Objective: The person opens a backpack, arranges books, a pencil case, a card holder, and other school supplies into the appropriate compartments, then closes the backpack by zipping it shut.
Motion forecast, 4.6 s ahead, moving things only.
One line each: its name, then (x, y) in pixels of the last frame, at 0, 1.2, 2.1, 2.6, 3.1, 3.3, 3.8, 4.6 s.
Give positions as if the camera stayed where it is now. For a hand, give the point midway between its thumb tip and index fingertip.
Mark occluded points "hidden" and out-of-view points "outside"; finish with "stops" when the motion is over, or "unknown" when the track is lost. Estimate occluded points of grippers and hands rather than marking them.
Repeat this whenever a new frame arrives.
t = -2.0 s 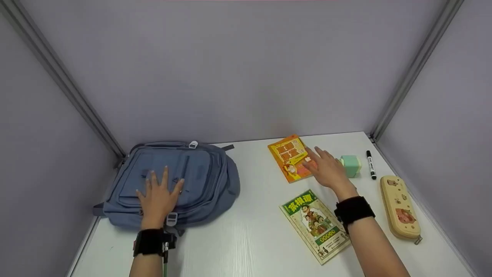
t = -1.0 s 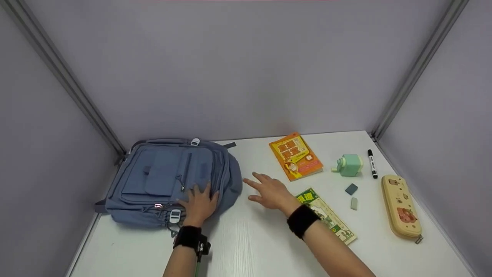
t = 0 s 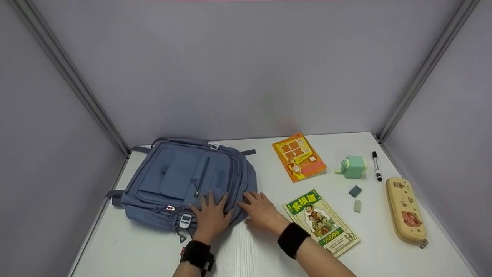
blue backpack: (190, 186) (212, 194) (218, 196) (228, 196) (234, 194) stops
left hand: (229, 201) (235, 220) (224, 227) (219, 222) (217, 215) (216, 213) (186, 199) (182, 191)
right hand: (241, 212) (242, 248) (254, 203) (256, 214) (255, 216) (251, 208) (244, 208) (244, 205)

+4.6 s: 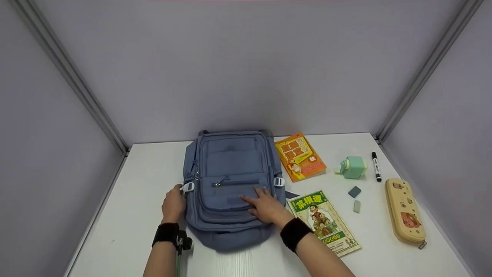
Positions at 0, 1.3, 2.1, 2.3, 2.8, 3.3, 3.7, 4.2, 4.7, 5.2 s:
left hand: (180, 190) (181, 210) (180, 215) (180, 217) (182, 228) (192, 235) (201, 239) (207, 244) (229, 244) (228, 231)

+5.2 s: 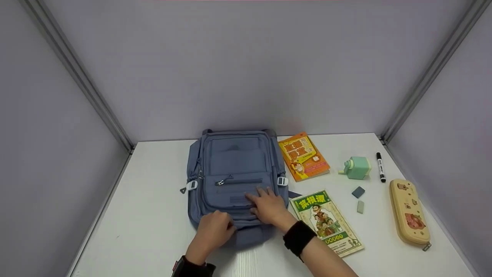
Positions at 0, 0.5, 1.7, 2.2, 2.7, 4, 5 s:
left hand: (231, 229) (228, 226) (222, 222) (220, 217) (223, 221) (229, 196) (229, 194)
right hand: (246, 202) (232, 231) (241, 234) (256, 227) (268, 227) (289, 202) (292, 181)

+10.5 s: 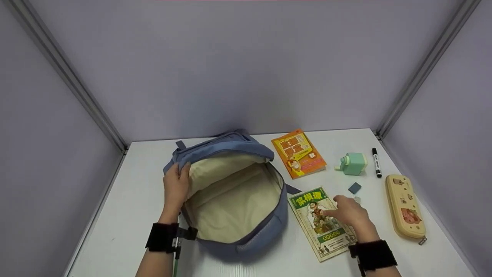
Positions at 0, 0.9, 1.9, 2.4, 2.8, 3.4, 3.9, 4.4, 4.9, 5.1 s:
green and cream book: (323, 222) (319, 221) (317, 200) (321, 185) (300, 192) (265, 190) (253, 197) (250, 190) (242, 192) (239, 191)
right hand: (328, 206) (340, 239) (337, 193) (344, 180) (327, 188) (289, 188) (276, 193) (274, 188) (263, 185) (260, 185)

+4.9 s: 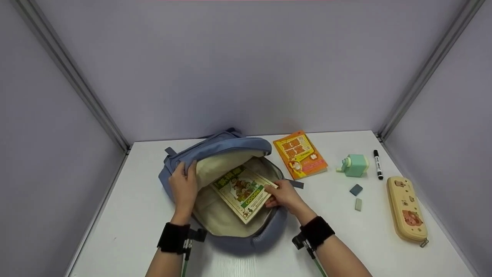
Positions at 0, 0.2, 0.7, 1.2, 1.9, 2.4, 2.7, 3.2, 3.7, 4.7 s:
green and cream book: (244, 192) (240, 191) (233, 184) stops
orange book: (301, 155) (301, 155) (301, 155) (301, 155) (300, 155) (305, 162) (309, 169) (313, 183) stops
right hand: (264, 186) (261, 186) (260, 183) (289, 174) (292, 178) (295, 190) (297, 201) (303, 217) (331, 196) (338, 207)

